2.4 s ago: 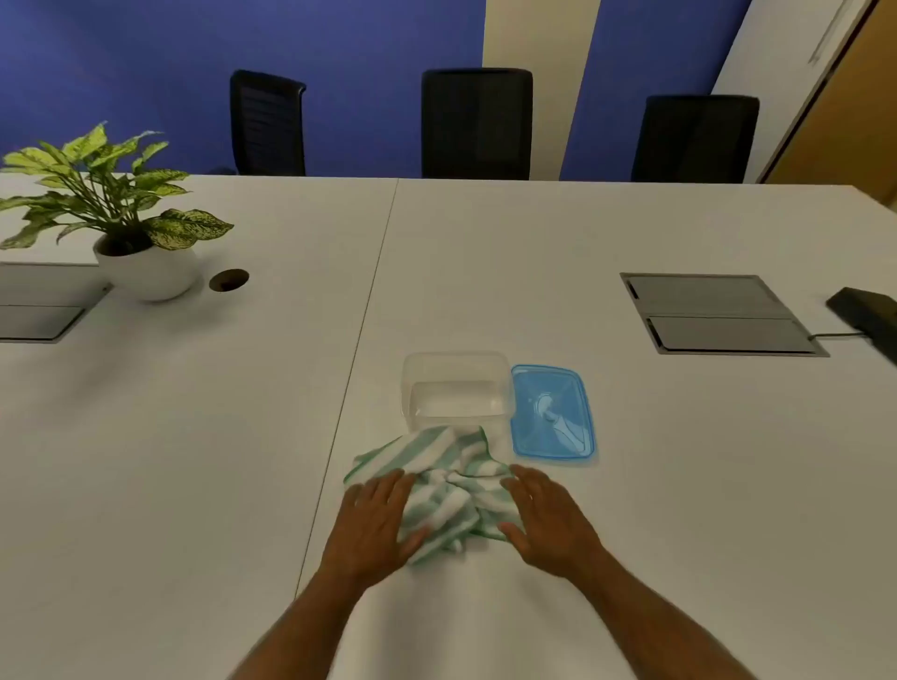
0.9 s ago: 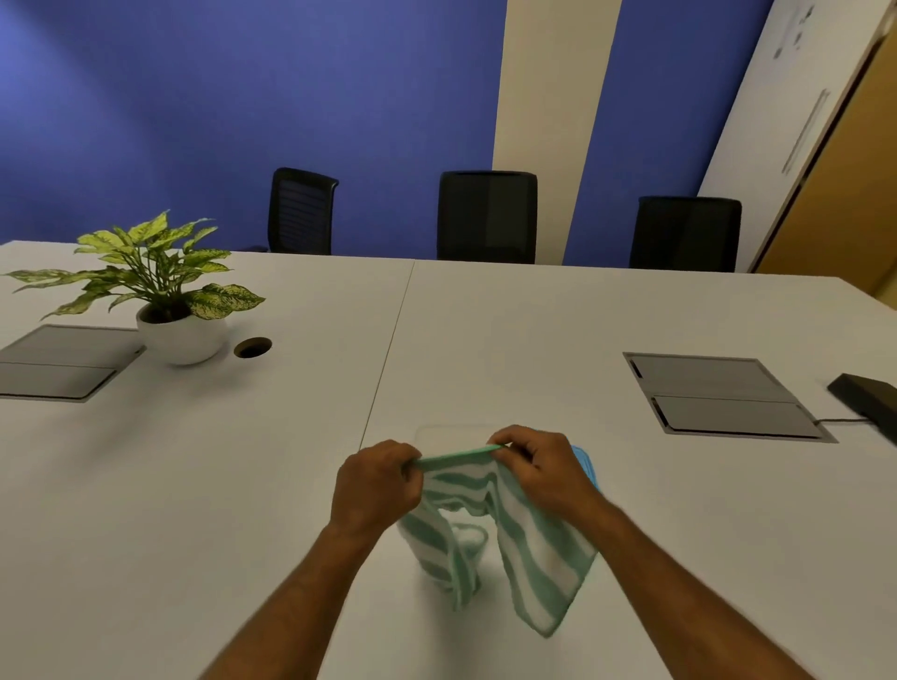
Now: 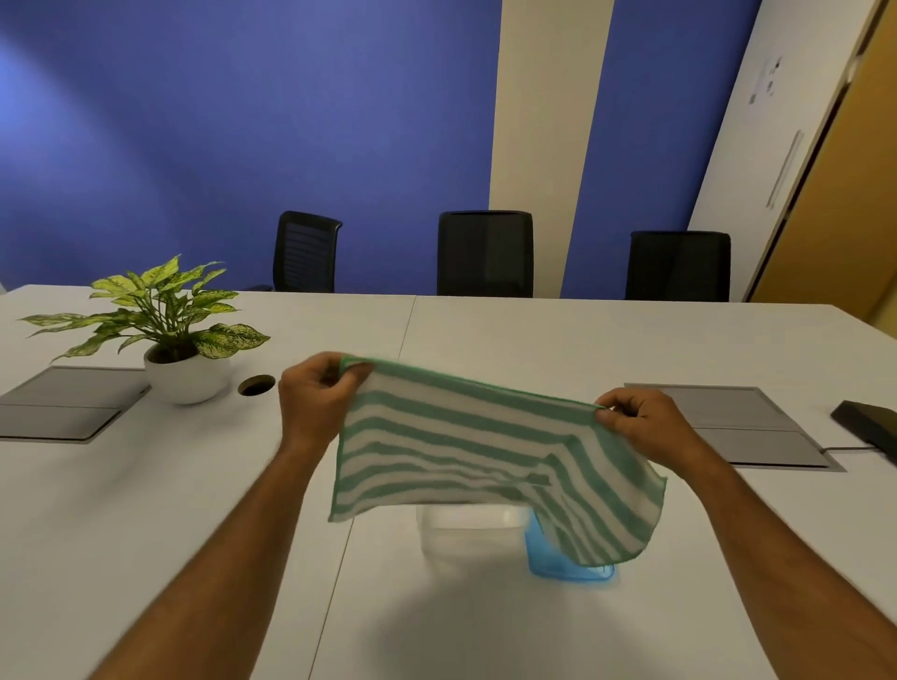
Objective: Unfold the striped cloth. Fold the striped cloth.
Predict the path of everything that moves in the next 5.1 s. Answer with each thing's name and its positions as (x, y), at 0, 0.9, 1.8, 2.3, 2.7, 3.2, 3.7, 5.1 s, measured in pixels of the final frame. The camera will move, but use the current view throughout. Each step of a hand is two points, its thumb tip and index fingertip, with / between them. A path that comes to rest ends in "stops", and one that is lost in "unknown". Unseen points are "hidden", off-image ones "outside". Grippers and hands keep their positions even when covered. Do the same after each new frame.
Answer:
green and white striped cloth: (498, 451) (474, 454) (484, 416) (492, 398) (485, 437) (500, 425) (490, 432) (501, 429)
left hand: (367, 365)/(365, 364) (532, 304)/(505, 300) (378, 290)/(361, 291) (371, 244)/(353, 253) (476, 249)/(459, 268) (403, 245)/(398, 255) (404, 236)/(382, 247) (437, 322)/(458, 296)
right hand: (599, 415)/(594, 418) (525, 279)/(525, 284) (640, 244)/(640, 248) (638, 233)/(639, 239) (541, 244)/(539, 253) (582, 245)/(572, 255) (573, 287)/(559, 299) (538, 252)/(542, 255)

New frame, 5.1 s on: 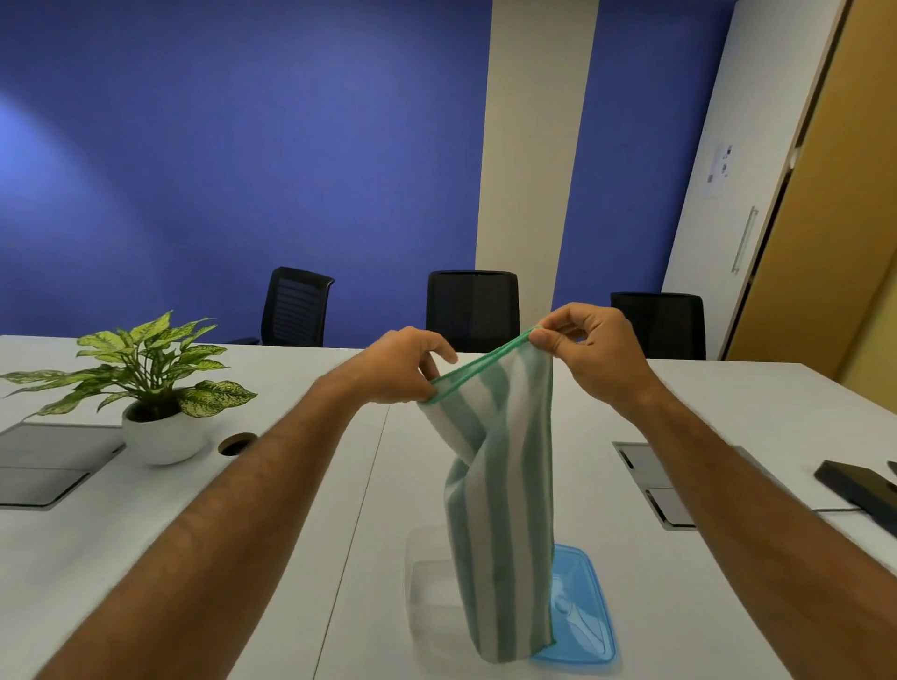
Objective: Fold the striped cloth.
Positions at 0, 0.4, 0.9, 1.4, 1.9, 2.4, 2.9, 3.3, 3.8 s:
green and white striped cloth: (499, 502) (486, 509) (528, 512) (507, 511) (517, 513) (476, 493) (455, 449) (441, 414) (407, 387)
left hand: (435, 392)/(455, 366) (419, 372)/(422, 363) (485, 392)/(477, 366) (483, 397)/(479, 377) (544, 362)/(531, 350) (523, 322)/(516, 317) (498, 275)/(492, 271) (477, 214)/(469, 211) (403, 179)/(391, 178)
right hand: (533, 329)/(536, 331) (537, 363)/(540, 363) (530, 351)/(531, 355) (546, 348)/(547, 353) (545, 347)/(536, 350) (525, 421)/(546, 411) (496, 481)/(513, 470) (480, 528)/(500, 527) (488, 567)/(497, 550)

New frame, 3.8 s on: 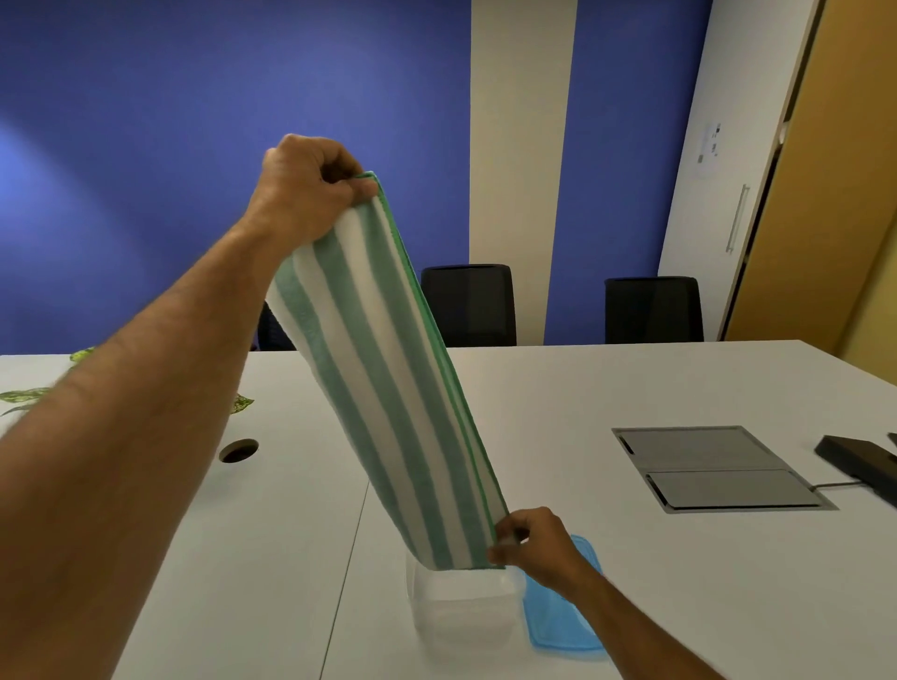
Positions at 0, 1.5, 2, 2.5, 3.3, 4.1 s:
green and white striped cloth: (392, 386) (368, 401) (373, 410) (408, 436) (461, 492) (468, 485)
left hand: (374, 176)/(362, 176) (281, 229)/(271, 236) (273, 246)/(254, 251) (262, 322)/(249, 331) (318, 472)/(315, 455) (315, 505)/(325, 441)
right hand: (485, 560)/(494, 543) (537, 513)/(537, 502) (545, 515)/(533, 507) (567, 481)/(561, 452) (607, 465)/(595, 431) (625, 481)/(603, 436)

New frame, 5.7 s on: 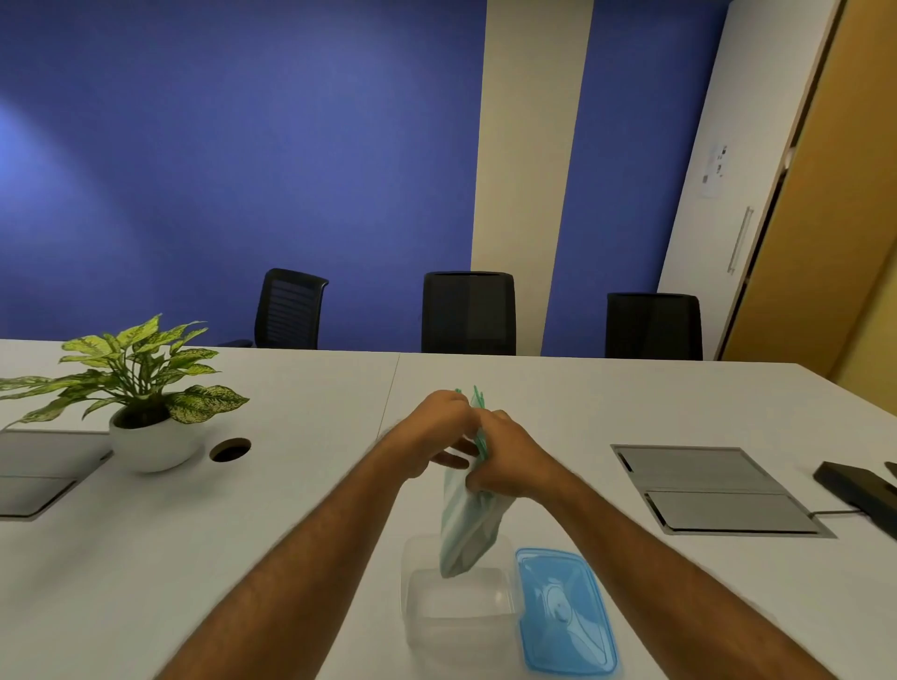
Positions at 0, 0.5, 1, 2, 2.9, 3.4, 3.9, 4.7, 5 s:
green and white striped cloth: (472, 505) (468, 508) (478, 483) (475, 511) (483, 485) (485, 476) (483, 480) (486, 479) (485, 473)
left hand: (479, 423)/(478, 421) (465, 418)/(476, 402) (514, 536)/(466, 425) (429, 508)/(433, 469) (415, 460)/(402, 433) (407, 449)/(412, 426) (416, 506)/(414, 425) (427, 496)/(409, 422) (424, 502)/(407, 429)
right hand: (459, 482)/(462, 420) (476, 439)/(470, 419) (519, 425)/(500, 413) (510, 462)/(503, 454) (558, 474)/(550, 459) (552, 437)/(570, 430) (546, 480)/(541, 432) (565, 510)/(542, 441) (550, 490)/(536, 412)

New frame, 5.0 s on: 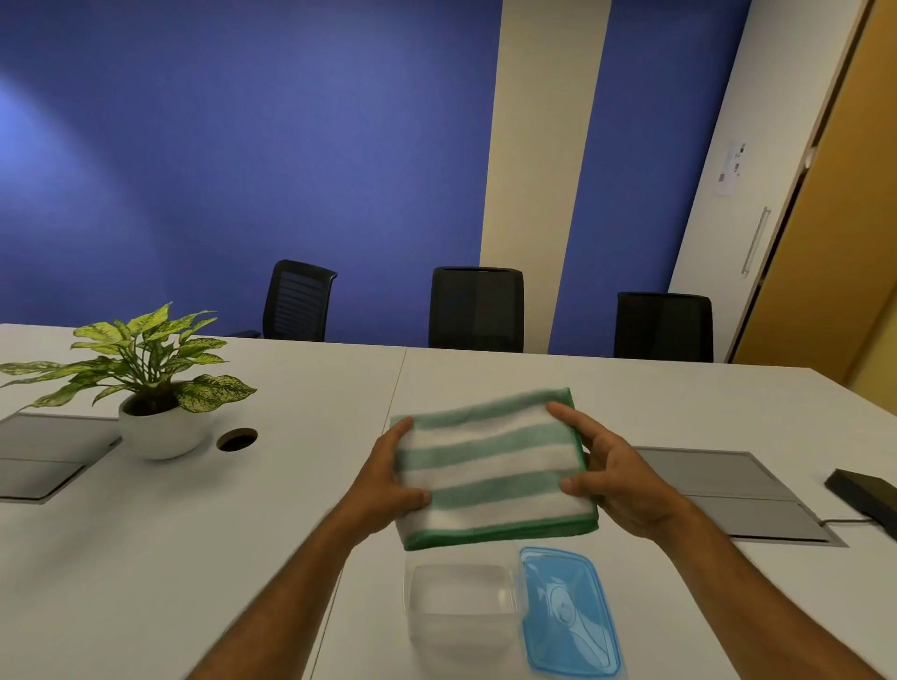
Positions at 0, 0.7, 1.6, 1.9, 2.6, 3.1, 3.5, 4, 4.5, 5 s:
green and white striped cloth: (493, 471) (484, 479) (485, 487) (483, 483) (486, 543) (496, 510) (481, 518) (482, 515) (487, 499) (480, 501)
left hand: (431, 499)/(415, 425) (427, 517)/(409, 438) (454, 491)/(434, 421) (437, 468)/(438, 397) (458, 455)/(485, 380) (459, 477)/(459, 457) (446, 458)/(434, 420) (455, 517)/(453, 455) (455, 476)/(436, 467) (438, 475)/(414, 479)
right hand: (560, 491)/(548, 412) (558, 493)/(528, 416) (512, 482)/(519, 429) (544, 482)/(563, 447) (492, 505)/(475, 479) (498, 462)/(490, 442) (525, 457)/(520, 444) (531, 517)/(516, 465) (530, 483)/(532, 470) (531, 491)/(517, 484)

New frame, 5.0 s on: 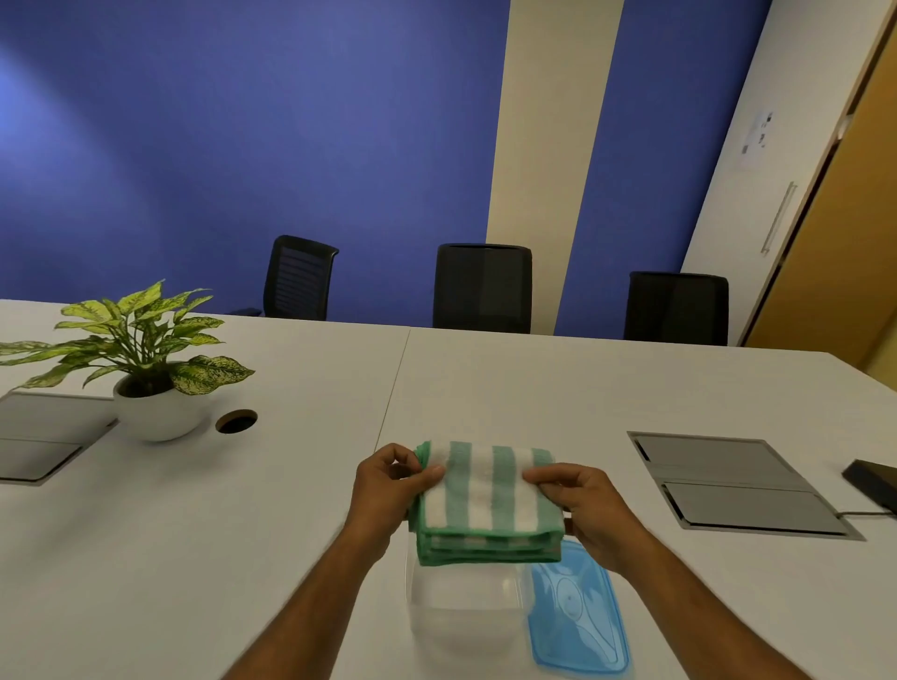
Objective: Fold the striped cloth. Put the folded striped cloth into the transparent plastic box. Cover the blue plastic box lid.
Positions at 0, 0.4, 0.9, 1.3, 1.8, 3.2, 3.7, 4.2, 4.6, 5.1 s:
green and white striped cloth: (488, 502) (481, 509) (472, 561) (466, 564) (470, 571) stops
blue plastic lid: (576, 607) (576, 607) (576, 607) (576, 607) (576, 607) (589, 617) (602, 552) (536, 524) (502, 553) (473, 569)
left hand: (442, 472)/(416, 476) (448, 532)/(449, 473) (438, 582)/(441, 530) (440, 573)/(446, 534) (447, 584)/(443, 548) (631, 603)/(559, 582) (594, 510)/(559, 526) (491, 484)/(497, 494) (454, 536)/(456, 523) (440, 537)/(424, 537)
right hand: (542, 490)/(527, 483) (534, 538)/(513, 482) (520, 587)/(495, 535) (506, 580)/(489, 539) (505, 598)/(491, 561) (641, 652)/(639, 643) (646, 567)/(648, 556) (579, 557)/(564, 538) (534, 527)/(550, 521) (504, 534)/(524, 530)

